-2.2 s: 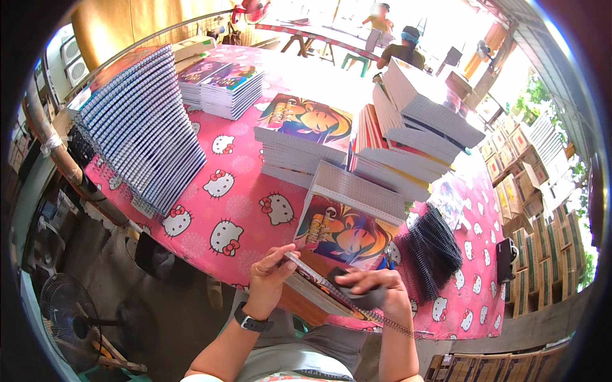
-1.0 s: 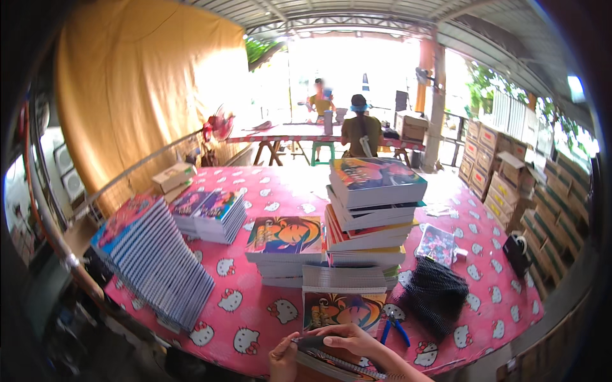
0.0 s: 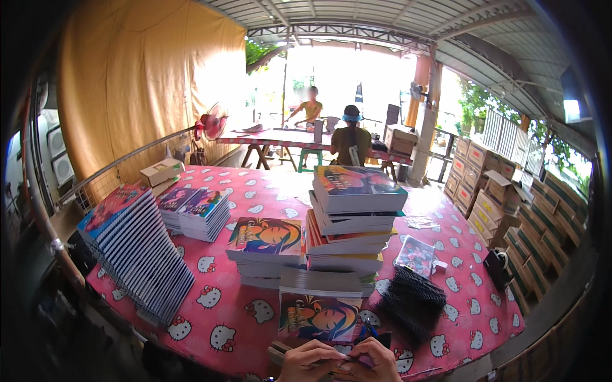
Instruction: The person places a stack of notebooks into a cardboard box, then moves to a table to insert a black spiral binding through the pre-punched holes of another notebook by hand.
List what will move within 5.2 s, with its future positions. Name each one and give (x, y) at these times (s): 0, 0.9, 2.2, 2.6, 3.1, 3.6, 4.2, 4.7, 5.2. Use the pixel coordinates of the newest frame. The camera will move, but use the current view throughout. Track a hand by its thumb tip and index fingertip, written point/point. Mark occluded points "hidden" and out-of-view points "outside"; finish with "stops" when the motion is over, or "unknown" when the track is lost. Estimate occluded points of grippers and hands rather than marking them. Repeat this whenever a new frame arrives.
notebook with cartoon girl cover: (333, 363) (277, 327) (213, 331) stops
notebook with cartoon girl cover: (320, 317) (320, 317) (332, 344) (326, 360) (316, 364) (288, 354) (299, 355) stops
black spiral binding coil: (342, 356) (270, 305) hidden hidden hidden hidden hidden hidden hidden
left hand: (340, 363)/(339, 357) (209, 326)/(205, 314) (289, 350)/(285, 336) (288, 352)/(287, 339) (282, 351)/(280, 338) (268, 354)/(256, 327) (265, 336)/(266, 324) (235, 341)/(228, 327) (260, 336)/(263, 326)
right hand: (345, 362)/(347, 356) (393, 321)/(398, 305) (366, 365)/(367, 356) (348, 379)/(347, 370) (343, 379)/(343, 372) (333, 380)/(339, 360) (335, 356)/(332, 352) (392, 322)/(396, 312) (398, 312)/(400, 308)

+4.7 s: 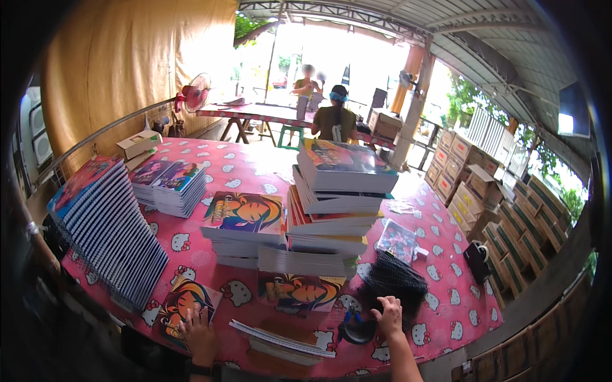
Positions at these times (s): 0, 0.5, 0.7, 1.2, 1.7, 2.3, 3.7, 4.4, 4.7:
black rubber pad: (358, 330) (358, 330) (358, 330) (358, 330) (358, 330) (358, 330) (362, 330) (344, 334) (327, 295)
black spiral binding coil: hidden (385, 299) (397, 300) (381, 341) (364, 356) (356, 357) (361, 365) (356, 364) (350, 362)
left hand: (212, 325)/(204, 309) (240, 322)/(241, 311) (254, 312)/(257, 308) (260, 319)/(253, 309) (341, 363)/(336, 347) (337, 361)/(337, 344) (342, 365)/(339, 359) (327, 363)/(326, 346) (265, 330)/(251, 310)
right hand: (374, 309)/(379, 298) (381, 299)/(383, 294) (398, 296)/(399, 285) (382, 333)/(378, 318) (351, 361)/(351, 350) (349, 361)/(343, 353) (351, 342)/(377, 316) (369, 335)/(339, 325) (339, 303)/(324, 287)

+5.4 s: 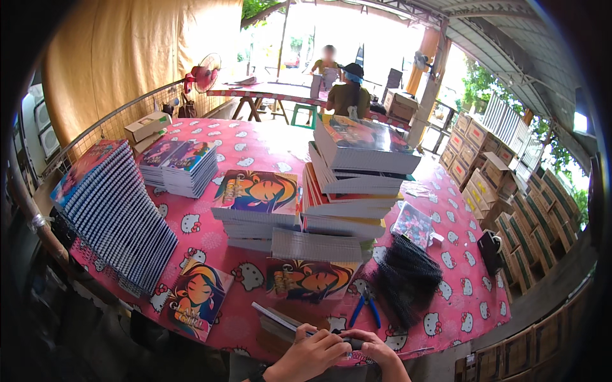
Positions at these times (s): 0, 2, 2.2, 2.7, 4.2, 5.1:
notebook with cartoon girl cover: (292, 328) (291, 326) (300, 326) (305, 330) (312, 340) (312, 347)
black rubber pad: (350, 341) (325, 317) (338, 332) (321, 316) stops
black spiral binding coil: (361, 356) (345, 350) (351, 352) (336, 341) (317, 337) (334, 341)
left hand: (344, 360)/(348, 350) (289, 324)/(250, 286) (296, 325)/(267, 290) (286, 318)/(272, 291) (280, 317)/(277, 301) (339, 346)/(336, 338)
right hand: (364, 345)/(340, 335) (341, 330)/(328, 322) (362, 337)/(335, 331) (334, 320)/(320, 318) (338, 335)/(336, 316) (342, 352)/(346, 343)

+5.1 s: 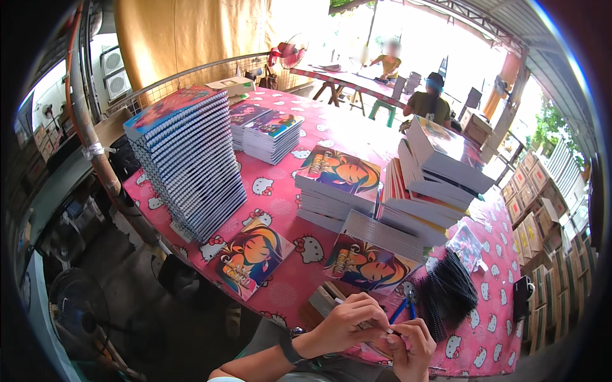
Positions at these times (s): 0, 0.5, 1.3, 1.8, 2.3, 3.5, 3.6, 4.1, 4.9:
notebook with cartoon girl cover: (368, 325) (254, 249) (255, 254) stops
notebook with cartoon girl cover: (368, 266) (368, 266) (377, 266) (388, 268) (377, 337) (339, 309) (339, 308) (336, 305) (334, 303)
black spiral binding coil: (381, 327) (256, 235) (274, 271) stops
black spiral binding coil: hidden hidden hidden hidden hidden (425, 301) (423, 299) (407, 347) (398, 347)
left hand: (384, 333)/(385, 324) (210, 194)/(217, 193) (364, 249)/(370, 230) (373, 253)/(381, 252) (380, 318)/(388, 314) (323, 278)/(321, 262) (319, 274)/(321, 264) (376, 348)/(379, 324) (368, 338)/(376, 333)
right hand: (384, 340)/(392, 331) (430, 317)/(437, 305) (396, 334)/(401, 321) (405, 327)/(419, 316) (376, 348)/(383, 337) (412, 302)/(417, 299) (412, 301)/(416, 299) (412, 341)/(405, 326) (388, 351)/(390, 341)

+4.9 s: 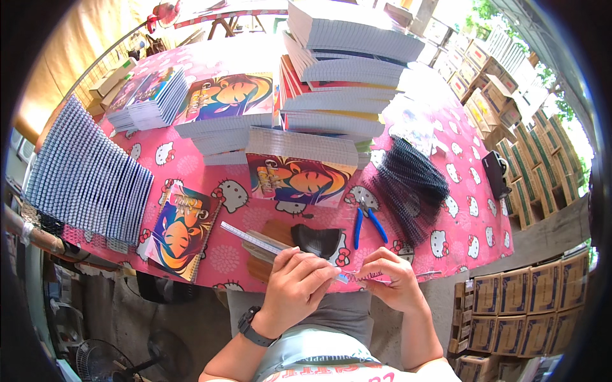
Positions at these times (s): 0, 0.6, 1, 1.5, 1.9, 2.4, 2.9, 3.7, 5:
notebook with cartoon girl cover: (275, 249) (277, 246) (277, 246) (276, 242) (277, 239) (277, 243) (278, 248) (291, 253) (293, 248)
black rubber pad: (317, 240) (317, 240) (317, 240) (334, 238) (347, 235) (345, 267) (330, 258) (321, 240) (281, 229)
black spiral binding coil: (371, 277) (364, 281) (371, 285) (367, 286) (369, 291) (372, 288) (359, 284) (363, 275) (332, 259)
left hand: (330, 279)/(336, 272) (335, 274)/(339, 268) (350, 281)/(346, 276) (358, 277)/(354, 264) (350, 277)/(347, 266) (323, 275)/(321, 259) (317, 274)/(313, 244) (304, 261)/(232, 222) (302, 254)/(245, 223)
right hand: (362, 284)/(358, 273) (362, 292)/(349, 273) (350, 236)/(355, 221) (347, 251)/(338, 219) (340, 259)/(336, 232) (369, 281)/(345, 267) (347, 265)/(336, 253) (332, 240)/(325, 233) (305, 225)/(288, 218)

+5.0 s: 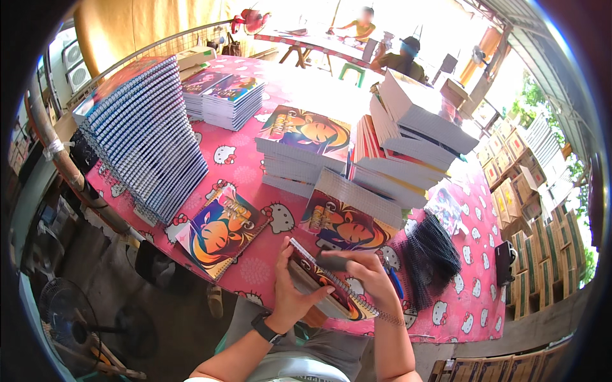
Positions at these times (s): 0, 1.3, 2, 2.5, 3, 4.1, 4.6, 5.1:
notebook with cartoon girl cover: (325, 282) (334, 291) (346, 300) (350, 297) (326, 259) (218, 232) stops
notebook with cartoon girl cover: (348, 225) (348, 225) (348, 225) (348, 225) (348, 225) (346, 226) (370, 290) (347, 284)
black spiral binding coil: (359, 299) (345, 286) (353, 290) (354, 291) (330, 236) hidden hidden hidden
left hand: (331, 289)/(290, 248) (312, 266)/(309, 247) (358, 301)/(360, 287) (360, 300)/(362, 289) (247, 235)/(248, 219) (284, 247)/(248, 209) (338, 279)/(342, 272) (318, 272)/(322, 257)
right hand: (347, 265)/(331, 255) (359, 294)/(362, 269) (353, 302)/(376, 290) (360, 303)/(378, 290) (437, 291)/(454, 250) (377, 225)/(377, 220) (380, 305)/(383, 293) (351, 302)/(351, 295)

